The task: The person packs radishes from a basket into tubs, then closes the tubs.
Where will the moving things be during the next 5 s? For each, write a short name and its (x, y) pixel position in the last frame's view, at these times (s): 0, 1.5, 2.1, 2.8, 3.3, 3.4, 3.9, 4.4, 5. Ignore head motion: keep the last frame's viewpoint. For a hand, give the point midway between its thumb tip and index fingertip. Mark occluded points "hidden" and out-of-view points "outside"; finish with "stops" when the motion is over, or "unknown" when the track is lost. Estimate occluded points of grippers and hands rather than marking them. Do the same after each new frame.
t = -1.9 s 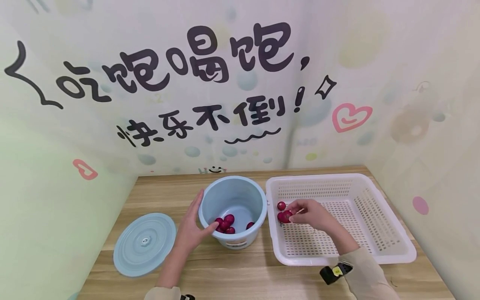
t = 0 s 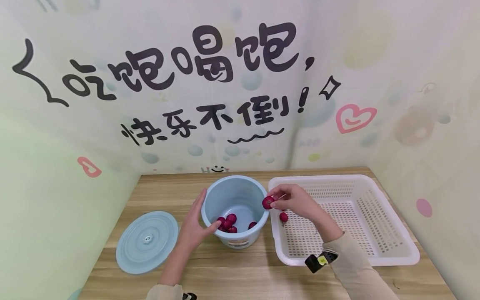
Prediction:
red radish: (268, 203) (229, 210) stops
right hand: (270, 201) (274, 198) (279, 196) (283, 194) (284, 192) (283, 192) (283, 196) (283, 201) (284, 207)

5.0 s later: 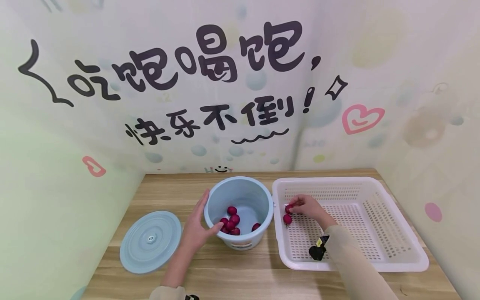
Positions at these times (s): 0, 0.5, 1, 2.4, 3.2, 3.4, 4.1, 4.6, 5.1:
red radish: (289, 209) (289, 209) (291, 204) (286, 194) (279, 192) (277, 193) (269, 196) (256, 216) hidden
right hand: (288, 208) (289, 208) (291, 204) (286, 192) (279, 191) (277, 191) (268, 195) (266, 196) (274, 199)

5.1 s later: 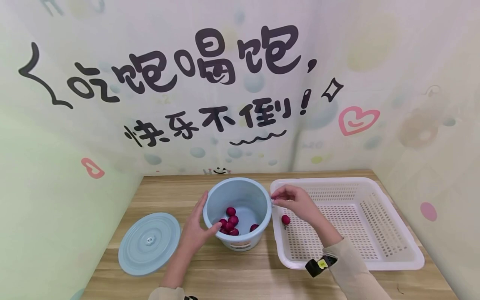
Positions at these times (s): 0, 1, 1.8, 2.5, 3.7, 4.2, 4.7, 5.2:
red radish: (286, 219) (286, 219) (286, 219) (285, 220) (285, 218) (285, 216) (283, 198) (277, 185)
right hand: (272, 199) (281, 198) (284, 197) (284, 219) (283, 220) (284, 216) (283, 199) (276, 186)

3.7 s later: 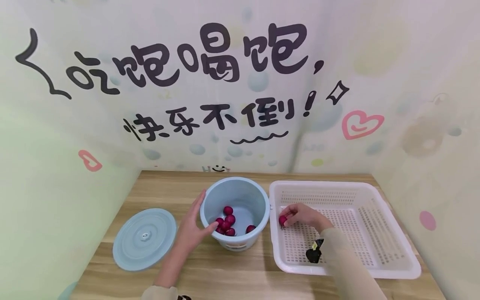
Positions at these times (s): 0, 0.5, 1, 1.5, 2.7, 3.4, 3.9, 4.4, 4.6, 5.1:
red radish: (283, 220) (283, 218) (283, 200) (277, 186) (221, 212) stops
left hand: (211, 206) (211, 205) (211, 205) (211, 205) (211, 205) (193, 203) (167, 206) (156, 215) (149, 219) (132, 226)
right hand: (281, 221) (282, 218) (282, 201) (276, 188) (257, 198) (218, 215) (181, 230) (169, 247) (173, 247) (176, 246)

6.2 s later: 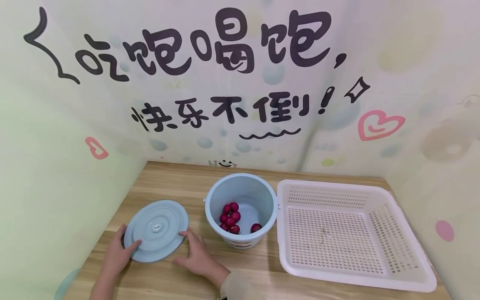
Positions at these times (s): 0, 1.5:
light blue round lid: (157, 229) (190, 185)
left hand: (131, 231) (149, 201)
right hand: (175, 245) (227, 200)

